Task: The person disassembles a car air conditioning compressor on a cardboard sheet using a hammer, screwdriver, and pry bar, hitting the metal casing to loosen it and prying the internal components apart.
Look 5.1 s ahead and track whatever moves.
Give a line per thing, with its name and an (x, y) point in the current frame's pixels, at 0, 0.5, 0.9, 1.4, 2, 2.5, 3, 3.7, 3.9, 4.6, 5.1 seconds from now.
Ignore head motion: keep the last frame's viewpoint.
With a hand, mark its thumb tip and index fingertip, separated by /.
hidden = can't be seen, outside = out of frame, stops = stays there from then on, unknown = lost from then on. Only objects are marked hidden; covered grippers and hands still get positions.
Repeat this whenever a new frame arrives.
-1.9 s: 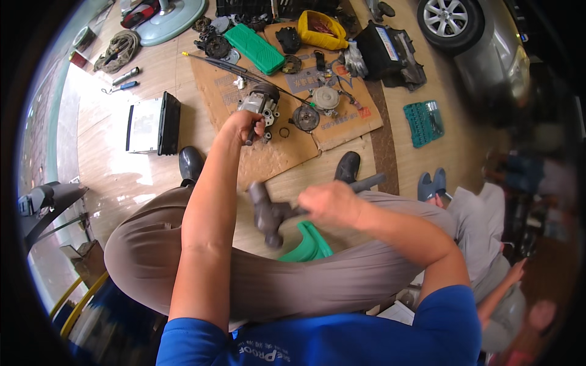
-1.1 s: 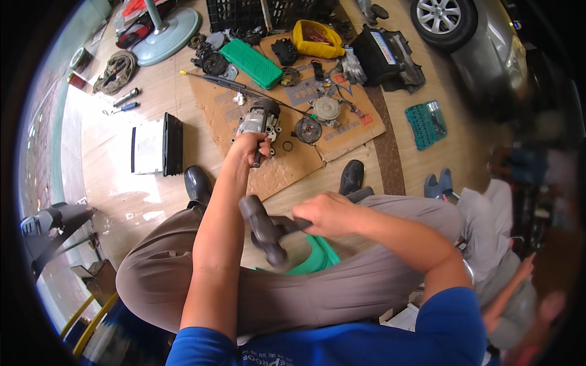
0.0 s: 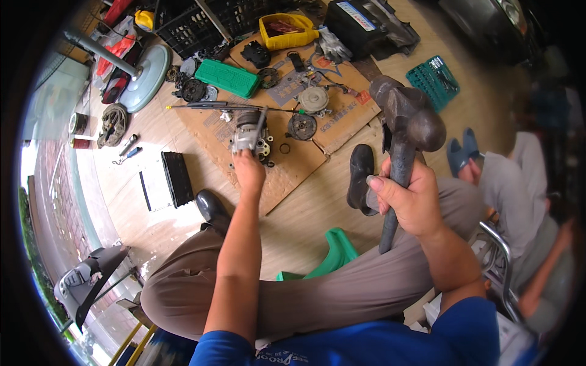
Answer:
ball-peen hammer: (403, 151) (424, 156) (405, 142) (375, 138) (293, 156) (324, 202) (323, 185) (264, 175) stops
long steel chisel bar: (255, 142) (280, 154) (262, 136) (231, 166) (196, 165) (244, 159) (220, 178) (233, 182) (225, 176) (236, 169) (276, 159)
silver air conditioning compressor: (250, 138) (255, 144) (256, 145) (246, 159) (246, 154) (247, 146) (242, 147) (239, 147) (235, 146) (240, 148) (258, 141)
black compressor pulley: (250, 118) (242, 127) (242, 127) (224, 145) (220, 151) (220, 147) (217, 146) (214, 145) (212, 143) (229, 130) (244, 124)
left hand: (254, 155)/(251, 153) (277, 161)/(274, 158) (264, 140)/(255, 137) (233, 170)/(227, 163) (202, 159)/(205, 165) (240, 149)/(245, 151) (213, 162)/(221, 165) (230, 173)/(240, 176) (224, 168)/(234, 170) (229, 160)/(244, 164) (266, 144)/(278, 154)
right hand: (372, 180)/(383, 178) (386, 187)/(396, 188) (383, 183)/(393, 184) (365, 184)/(375, 182) (337, 186)/(348, 184) (329, 172)/(340, 176) (319, 162)/(320, 163) (262, 168)/(276, 162) (259, 161)/(274, 160) (280, 137)/(287, 154) (309, 163)/(313, 173)

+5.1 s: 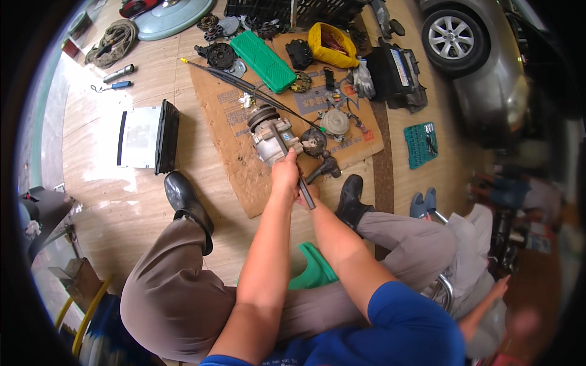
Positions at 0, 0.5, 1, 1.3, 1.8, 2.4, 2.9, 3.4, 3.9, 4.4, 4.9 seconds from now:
ball-peen hammer: (316, 173) (327, 187) (352, 265) (339, 258) (328, 254) (330, 234) (344, 208) (323, 179) (315, 177) stops
long steel chisel bar: (292, 166) (285, 151) (286, 148) (289, 148) (285, 146) (289, 150) (284, 155) (249, 154) (237, 159) (212, 161) (218, 163)
silver air conditioning compressor: (274, 139) (271, 136) (271, 136) (271, 136) (271, 136) (271, 136) (271, 136) (271, 136) (268, 139) (235, 144) (242, 145)
black compressor pulley: (262, 115) (262, 114) (262, 114) (262, 114) (262, 114) (262, 114) (262, 114) (262, 114) (262, 114) (235, 115) (241, 117)
left hand: (288, 147)/(296, 161) (277, 133)/(288, 140) (282, 133)/(287, 137) (282, 131)/(290, 137) (280, 130)/(289, 138) (281, 131)/(292, 139) (281, 139)/(287, 147) (243, 141)/(253, 147) (232, 147)/(238, 152) (215, 152)/(213, 160) (222, 154)/(218, 162)
right hand: (298, 176)/(296, 187) (323, 185)/(324, 190) (376, 237)/(380, 230) (364, 234)/(370, 222) (351, 238)/(356, 229) (348, 232)/(355, 222) (338, 214)/(346, 213) (321, 166)/(324, 170) (274, 141)/(289, 137) (264, 155)/(268, 152) (255, 142)/(253, 143)

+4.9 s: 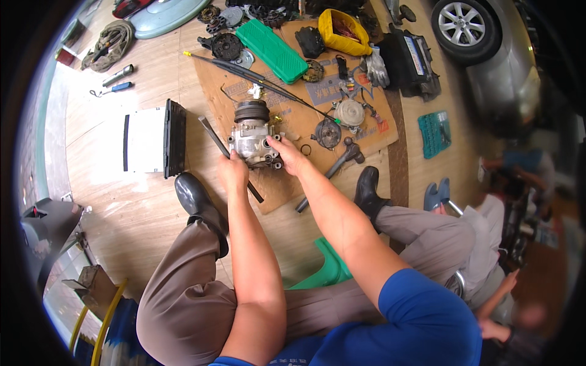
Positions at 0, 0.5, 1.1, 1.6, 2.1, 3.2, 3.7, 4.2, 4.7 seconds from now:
ball-peen hammer: (333, 170) (333, 170) (333, 170) (333, 170) (325, 169) (311, 263) (310, 259) (316, 283) (301, 244)
long steel chisel bar: (231, 159) (257, 166) (246, 156) (257, 185) (245, 179) (266, 165) (263, 166) (266, 165) (262, 157)
silver air conditioning compressor: (255, 140) (261, 141) (263, 150) stops
black compressor pulley: (252, 110) (245, 117) (261, 118) stops
left hand: (235, 151)/(231, 159) (259, 158)/(256, 165) (254, 145)/(252, 155) (265, 168)/(261, 180) (256, 162)/(254, 174) (273, 151)/(270, 160) (273, 148)/(270, 159) (272, 152)/(268, 162) (272, 147)/(269, 156)
right hand: (269, 136)/(266, 137) (268, 142)/(274, 129) (282, 156)/(295, 150) (261, 200)/(259, 217) (323, 161)/(329, 166) (321, 270)/(322, 260) (318, 268)/(322, 258) (319, 271)/(319, 261) (312, 256)/(314, 249)

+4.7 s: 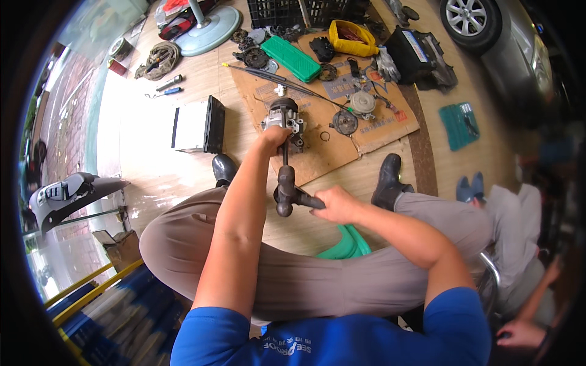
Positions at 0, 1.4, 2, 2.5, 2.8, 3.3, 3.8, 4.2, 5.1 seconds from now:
ball-peen hammer: (307, 199) (309, 198) (321, 230) (323, 212) (350, 171) (365, 161) (362, 153) stops
long steel chisel bar: (285, 139) (287, 140) (291, 147) (290, 149) (277, 145) (254, 138) (258, 138) (257, 140) (258, 144)
left hand: (293, 131)/(290, 139) (295, 130)/(291, 138) (295, 135)/(293, 140) (295, 137)/(293, 145) (281, 135)/(284, 144) (267, 125)/(259, 137) (275, 130)/(264, 141) (273, 135)/(264, 146) (259, 127)/(264, 140)
right hand: (318, 215)/(321, 211) (325, 214)/(328, 206) (331, 228)/(331, 221) (333, 221)/(338, 214) (338, 173)/(346, 180) (358, 152)/(360, 160) (310, 117)/(313, 131) (299, 124)/(294, 134) (292, 121)/(310, 118)

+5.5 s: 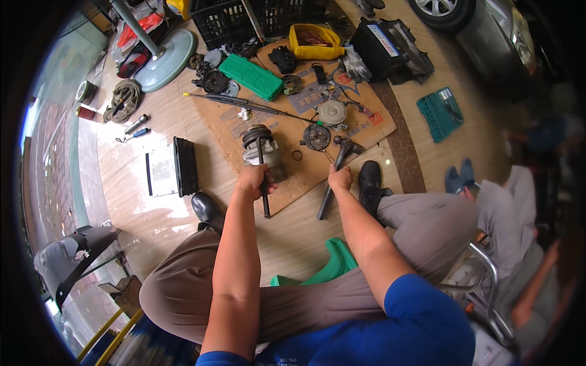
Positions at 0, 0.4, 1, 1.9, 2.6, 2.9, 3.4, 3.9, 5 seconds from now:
ball-peen hammer: (337, 169) (337, 172) (329, 208) (304, 232) (312, 235) (310, 267) (319, 274) (318, 262) (321, 276)
long steel chisel bar: (263, 178) (259, 174) (267, 165) (261, 163) (239, 168) (259, 167) (269, 168) (266, 165) (274, 167)
left hand: (267, 163)/(269, 170) (264, 161)/(262, 169) (268, 153)/(268, 157) (259, 146)/(261, 153) (253, 147)/(258, 155) (263, 151)/(265, 159) (269, 151)/(273, 160) (266, 150)/(269, 156) (273, 151)/(276, 157)
right hand: (331, 165)/(343, 168) (331, 165)/(338, 166) (325, 217)/(333, 210) (308, 236)/(310, 230) (313, 242)/(315, 239) (316, 261)/(320, 256) (318, 267)/(324, 263) (321, 263)/(327, 256) (322, 273)/(330, 268)

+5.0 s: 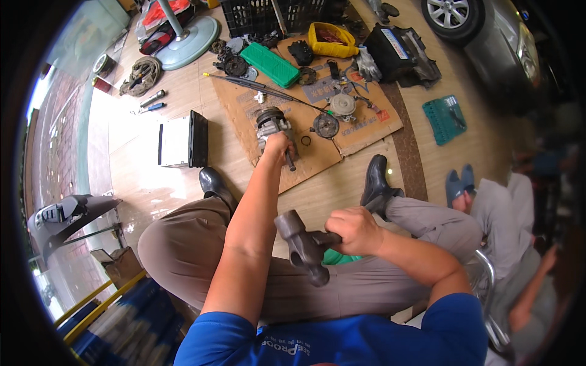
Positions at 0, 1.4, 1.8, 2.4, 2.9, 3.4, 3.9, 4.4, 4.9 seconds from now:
ball-peen hammer: (325, 240) (329, 220) (336, 236) (345, 192) (349, 162) (327, 165) stops
long steel chisel bar: (284, 146) (288, 146) (286, 147) (301, 151) (243, 140) (256, 145) (262, 145) (266, 148) (268, 146)
black compressor pulley: (269, 114) (269, 114) (269, 114) (269, 114) (269, 114) (262, 110) (267, 118) (267, 123) (257, 93)
left hand: (285, 132)/(287, 137) (290, 133)/(293, 137) (281, 130)/(288, 138) (297, 136)/(302, 147) (239, 127)/(247, 133) (263, 133)/(259, 148) (278, 135)/(268, 153) (280, 139)/(270, 155) (283, 139)/(272, 153)
right hand: (326, 239)/(335, 233) (332, 222)/(337, 217) (331, 227)/(339, 224) (333, 191)/(341, 192) (343, 153)/(348, 159) (293, 107)/(304, 102) (257, 121)/(266, 116) (261, 123)/(271, 100) (256, 79)/(273, 82)

